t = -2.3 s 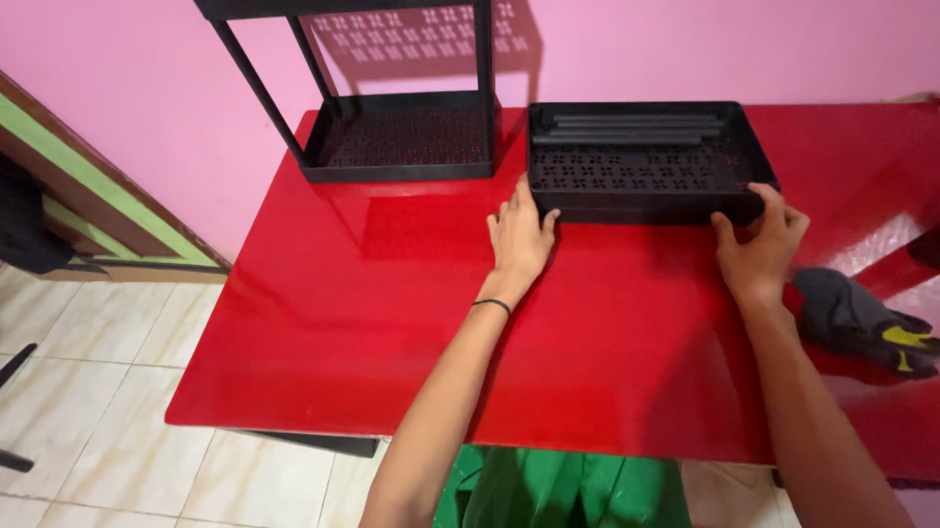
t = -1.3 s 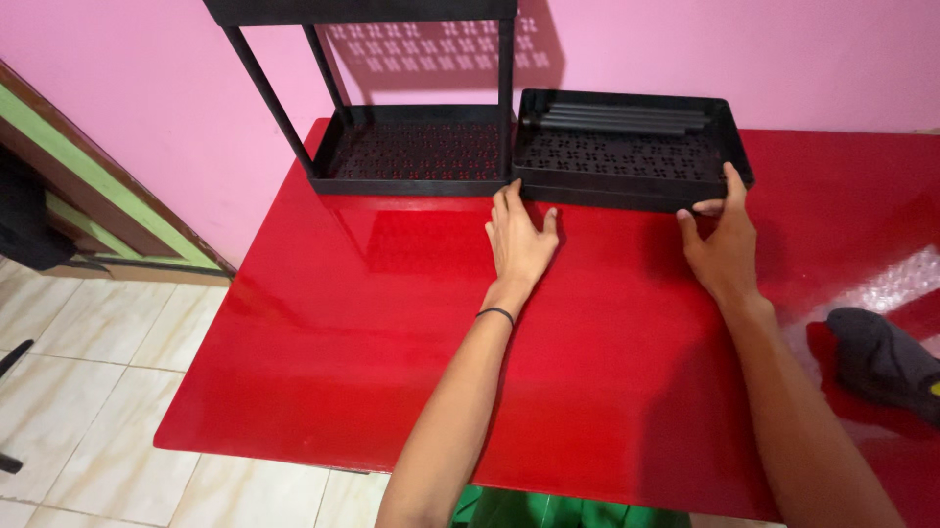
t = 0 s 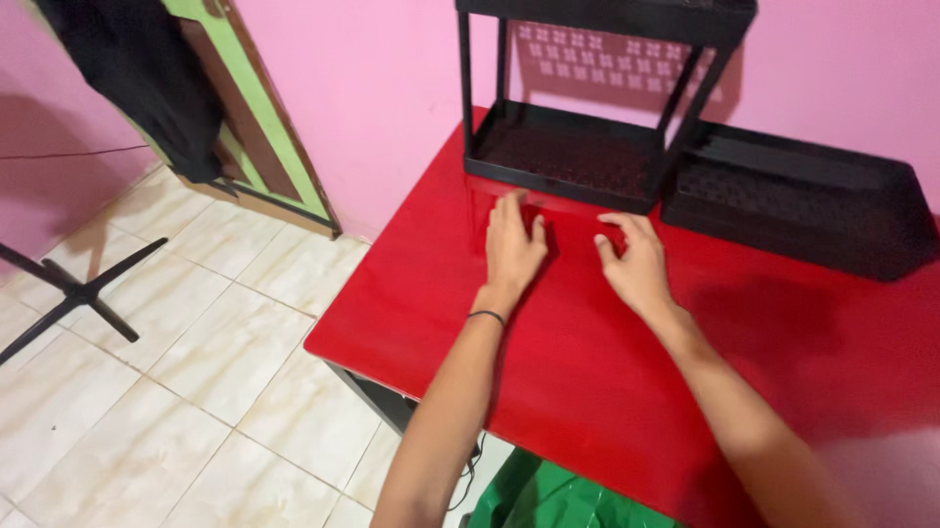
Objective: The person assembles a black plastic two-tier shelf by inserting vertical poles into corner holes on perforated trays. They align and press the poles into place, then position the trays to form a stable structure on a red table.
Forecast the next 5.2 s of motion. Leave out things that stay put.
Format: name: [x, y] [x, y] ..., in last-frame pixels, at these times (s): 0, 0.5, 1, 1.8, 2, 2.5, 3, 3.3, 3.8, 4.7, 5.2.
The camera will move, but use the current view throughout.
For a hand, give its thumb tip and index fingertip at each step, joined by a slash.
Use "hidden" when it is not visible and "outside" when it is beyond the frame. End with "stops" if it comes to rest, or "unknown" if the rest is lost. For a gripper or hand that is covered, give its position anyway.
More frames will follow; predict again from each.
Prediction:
black two-tier plastic shelf: [583, 85] [583, 85] [583, 85] [583, 85] [576, 97] [575, 109] [569, 125] [574, 138] [579, 146] [583, 135] [596, 135]
left hand: [539, 218]/[526, 192] [538, 232]/[534, 191] [535, 235]/[537, 193] [531, 237]/[528, 189] [527, 241]/[520, 196] [546, 235]/[523, 207] [531, 241]/[526, 231] [531, 252]/[529, 244] [535, 264]/[533, 255] [535, 265]/[534, 254] [543, 265]/[546, 256]
right hand: [603, 241]/[607, 221] [564, 228]/[590, 185] [572, 231]/[594, 193] [582, 239]/[594, 206] [584, 244]/[595, 209] [588, 258]/[595, 223] [587, 273]/[591, 238] [587, 296]/[592, 256] [603, 314]/[591, 287] [734, 218]/[764, 204] [748, 215]/[783, 194]

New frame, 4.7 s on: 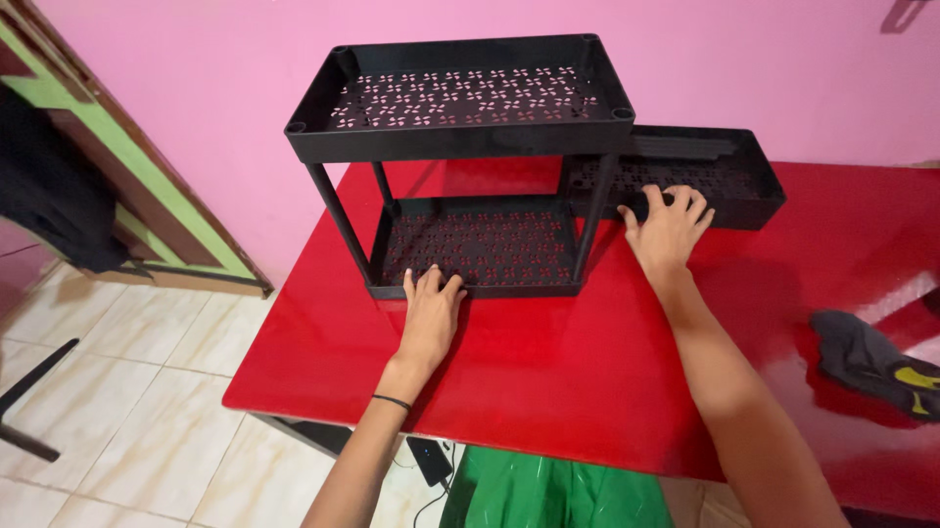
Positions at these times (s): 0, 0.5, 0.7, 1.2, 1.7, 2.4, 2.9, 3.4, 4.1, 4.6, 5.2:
left hand: [460, 293]/[457, 282] [467, 291]/[468, 281] [486, 294]/[472, 275] [522, 312]/[504, 286] [590, 266]/[585, 240] [590, 262]/[598, 247] [591, 263]/[598, 254] [594, 269]/[593, 250] [553, 181]/[581, 97] [521, 173]/[569, 122] [522, 171]/[568, 120]
right hand: [624, 210]/[645, 194] [634, 206]/[657, 184] [641, 208]/[665, 176] [639, 174]/[638, 139] [627, 177]/[587, 195] [630, 175]/[593, 206] [627, 175]/[585, 187] [625, 175]/[595, 186] [619, 170]/[597, 181] [619, 172]/[598, 188] [615, 172]/[594, 180]

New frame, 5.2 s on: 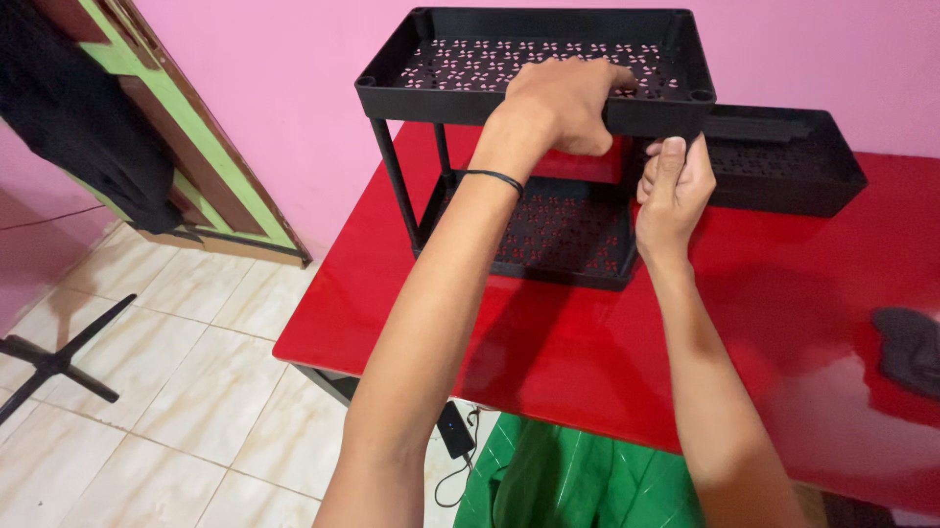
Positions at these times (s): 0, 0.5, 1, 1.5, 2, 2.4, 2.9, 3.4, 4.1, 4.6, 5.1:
left hand: [580, 135]/[632, 84] [583, 133]/[632, 87] [580, 125]/[626, 88] [579, 126]/[628, 85] [581, 127]/[628, 87] [588, 120]/[631, 82] [597, 130]/[619, 94] [598, 128]/[605, 100] [629, 120]/[674, 74] [656, 135]/[717, 67] [663, 132]/[714, 78]
right hand: [679, 138]/[654, 148] [682, 135]/[658, 149] [677, 137]/[655, 139] [680, 135]/[659, 157] [750, 156]/[707, 157] [687, 238]/[679, 228] [664, 136]/[660, 116] [676, 131]/[666, 128] [682, 128]/[664, 140] stops

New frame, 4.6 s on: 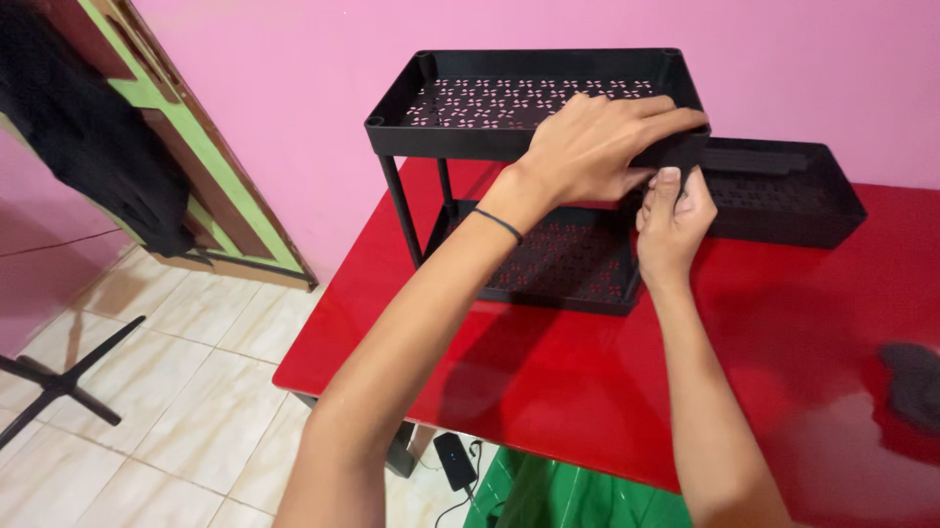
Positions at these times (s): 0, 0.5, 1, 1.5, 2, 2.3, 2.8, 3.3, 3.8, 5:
left hand: [645, 172]/[699, 112] [652, 170]/[696, 122] [656, 174]/[691, 86] [638, 165]/[672, 83] [646, 171]/[659, 94] [644, 164]/[659, 99] [649, 164]/[661, 108] [641, 167]/[651, 117] [643, 162]/[650, 111] [570, 165]/[595, 108]
right hand: [671, 167]/[655, 182] [672, 167]/[653, 181] [673, 167]/[653, 192] [670, 168]/[652, 197] [682, 172]/[653, 158] [684, 161]/[657, 178] [666, 160]/[655, 165] [664, 157]/[653, 177] [665, 161]/[655, 176] [675, 166]/[669, 177]

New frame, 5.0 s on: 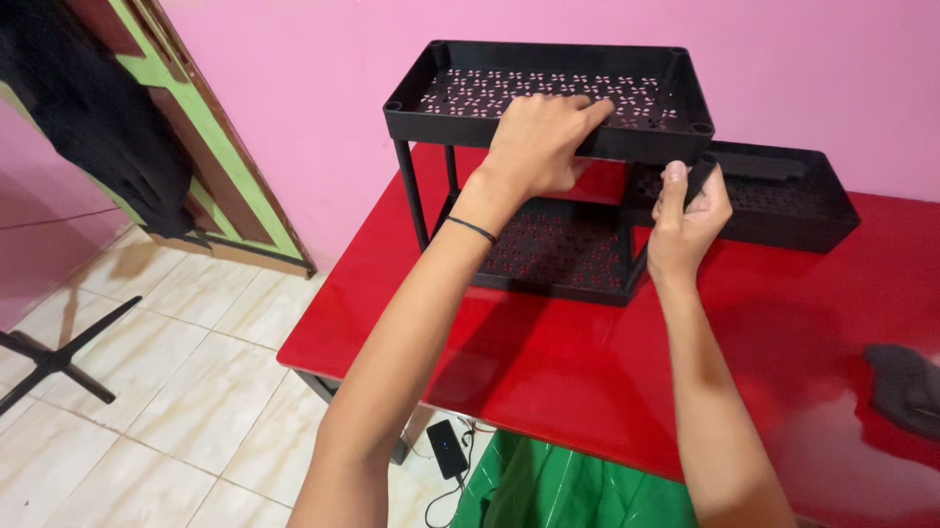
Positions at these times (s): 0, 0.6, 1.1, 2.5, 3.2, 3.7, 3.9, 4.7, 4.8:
left hand: [575, 161]/[603, 106] [548, 149]/[565, 95] [447, 98]/[438, 108] [619, 158]/[626, 99] [487, 131]/[433, 100] [430, 188]/[387, 158] [454, 232]/[440, 200] [475, 269]/[476, 251] [478, 269]/[480, 252]
right hand: [676, 165]/[671, 175] [680, 157]/[674, 176] [678, 159]/[672, 175] [630, 240]/[640, 219] [648, 234]/[671, 218] [636, 239]/[665, 221] [629, 246]/[668, 219] [596, 264]/[624, 222] [587, 269]/[610, 228]

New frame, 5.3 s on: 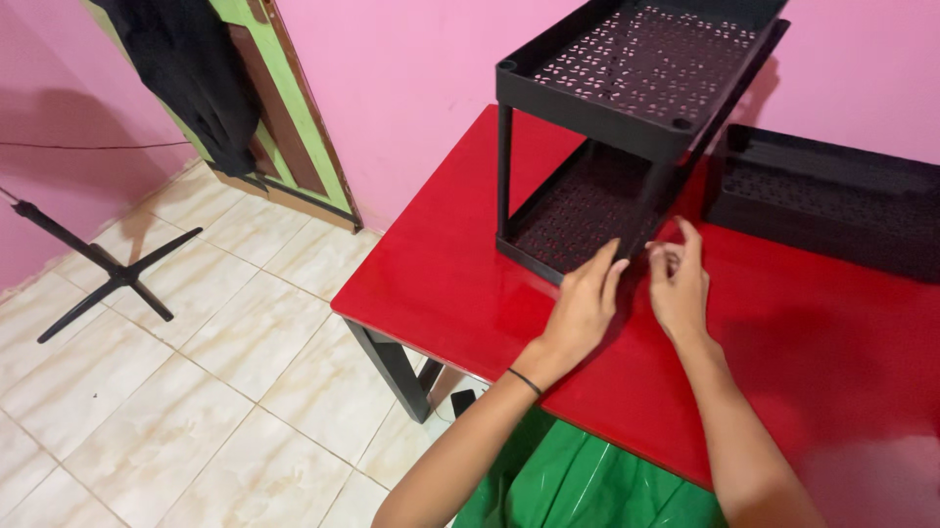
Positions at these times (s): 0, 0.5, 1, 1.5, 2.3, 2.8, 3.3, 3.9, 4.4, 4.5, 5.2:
black two-tier plastic shelf: [620, 139] [626, 136] [643, 145] [644, 148] [664, 147] stops
left hand: [620, 264]/[620, 237] [640, 288]/[635, 278] [672, 304]/[656, 304] [751, 264]/[771, 237] [699, 164]/[766, 111] [701, 164]/[768, 110] [700, 161]/[769, 113] [723, 187]/[759, 120] [714, 162]/[757, 111] [715, 161]/[758, 110] [728, 163]/[765, 107]
right hand: [658, 250]/[681, 218] [692, 238]/[686, 227] [714, 236]/[700, 220] [709, 244]/[690, 225] [768, 210]/[757, 181] [801, 164]/[775, 157] [796, 160]/[756, 169] [798, 160]/[756, 167] [786, 160]/[747, 174] [784, 160]/[747, 174] [785, 162]/[754, 168]

